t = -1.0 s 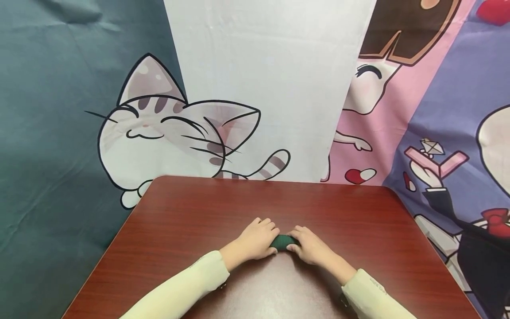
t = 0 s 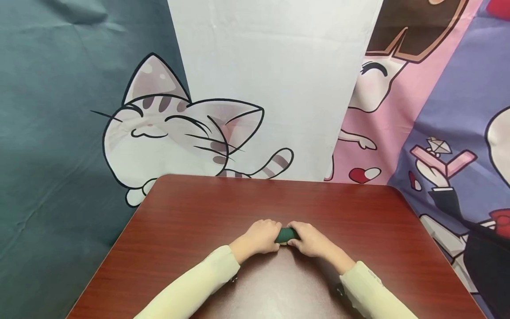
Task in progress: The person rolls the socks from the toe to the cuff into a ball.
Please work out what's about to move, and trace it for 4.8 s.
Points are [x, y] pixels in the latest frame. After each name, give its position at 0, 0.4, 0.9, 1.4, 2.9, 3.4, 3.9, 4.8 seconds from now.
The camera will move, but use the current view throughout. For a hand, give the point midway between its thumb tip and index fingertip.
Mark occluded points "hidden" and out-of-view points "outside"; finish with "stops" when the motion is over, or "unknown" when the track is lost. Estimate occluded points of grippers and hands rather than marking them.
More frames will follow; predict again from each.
dark green socks with yellow squares: [285, 236] [282, 227] [276, 228] [277, 234] [272, 233] [278, 217] [272, 221] [272, 224]
left hand: [278, 241] [275, 236] [276, 238] [281, 241] [272, 237] [268, 222] [275, 226] [271, 226]
right hand: [287, 237] [284, 225] [279, 218] [275, 222] [272, 237] [280, 225] [273, 239] [277, 226]

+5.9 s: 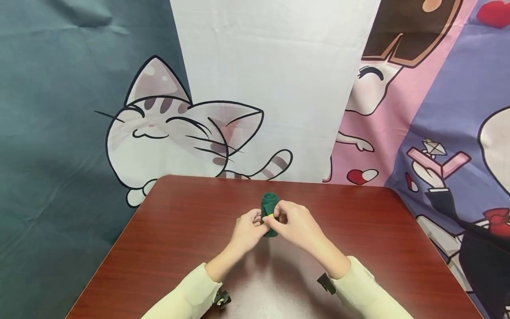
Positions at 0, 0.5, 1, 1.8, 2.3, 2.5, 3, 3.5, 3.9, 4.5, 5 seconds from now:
dark green socks with yellow squares: [269, 213] [268, 215] [272, 217] [271, 219] [270, 211] [271, 214] [264, 210] [266, 213] [260, 205] [270, 192] [268, 198]
left hand: [271, 218] [268, 220] [270, 223] [270, 223] [266, 205] [268, 208] [262, 208] [263, 211] [258, 205] [268, 192] [267, 197]
right hand: [271, 221] [274, 208] [274, 204] [265, 206] [269, 202] [268, 204] [274, 205] [276, 215] [276, 217] [269, 218] [278, 206]

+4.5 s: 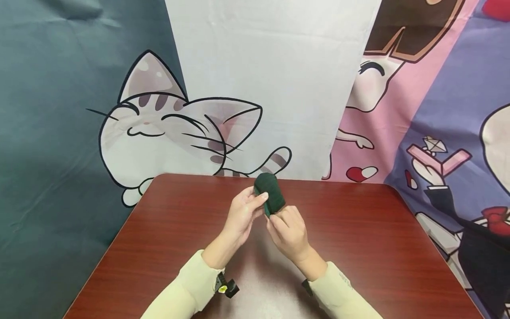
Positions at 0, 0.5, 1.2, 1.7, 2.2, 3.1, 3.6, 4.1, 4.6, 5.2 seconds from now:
dark green socks with yellow squares: [269, 192] [267, 198] [272, 214] [274, 215] [273, 218] [271, 222] [272, 224] stops
left hand: [267, 192] [266, 197] [269, 208] [269, 208] [269, 211] [267, 214] [267, 217] stops
right hand: [269, 219] [277, 206] [276, 205] [277, 205] [276, 208] [275, 212] [276, 215] stops

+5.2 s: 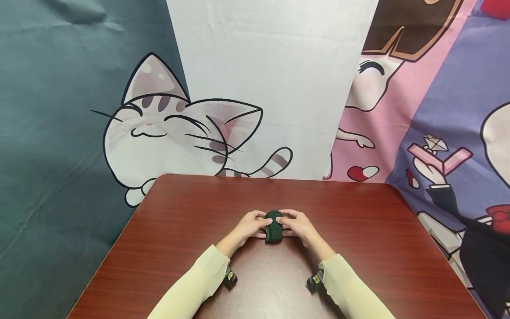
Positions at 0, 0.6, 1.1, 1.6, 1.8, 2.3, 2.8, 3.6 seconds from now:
left hand: [270, 219] [270, 219] [270, 220] [270, 220] [270, 219] [267, 217] [261, 215] [255, 215]
right hand: [277, 217] [277, 217] [277, 218] [278, 218] [279, 217] [283, 216] [285, 215] [293, 213]

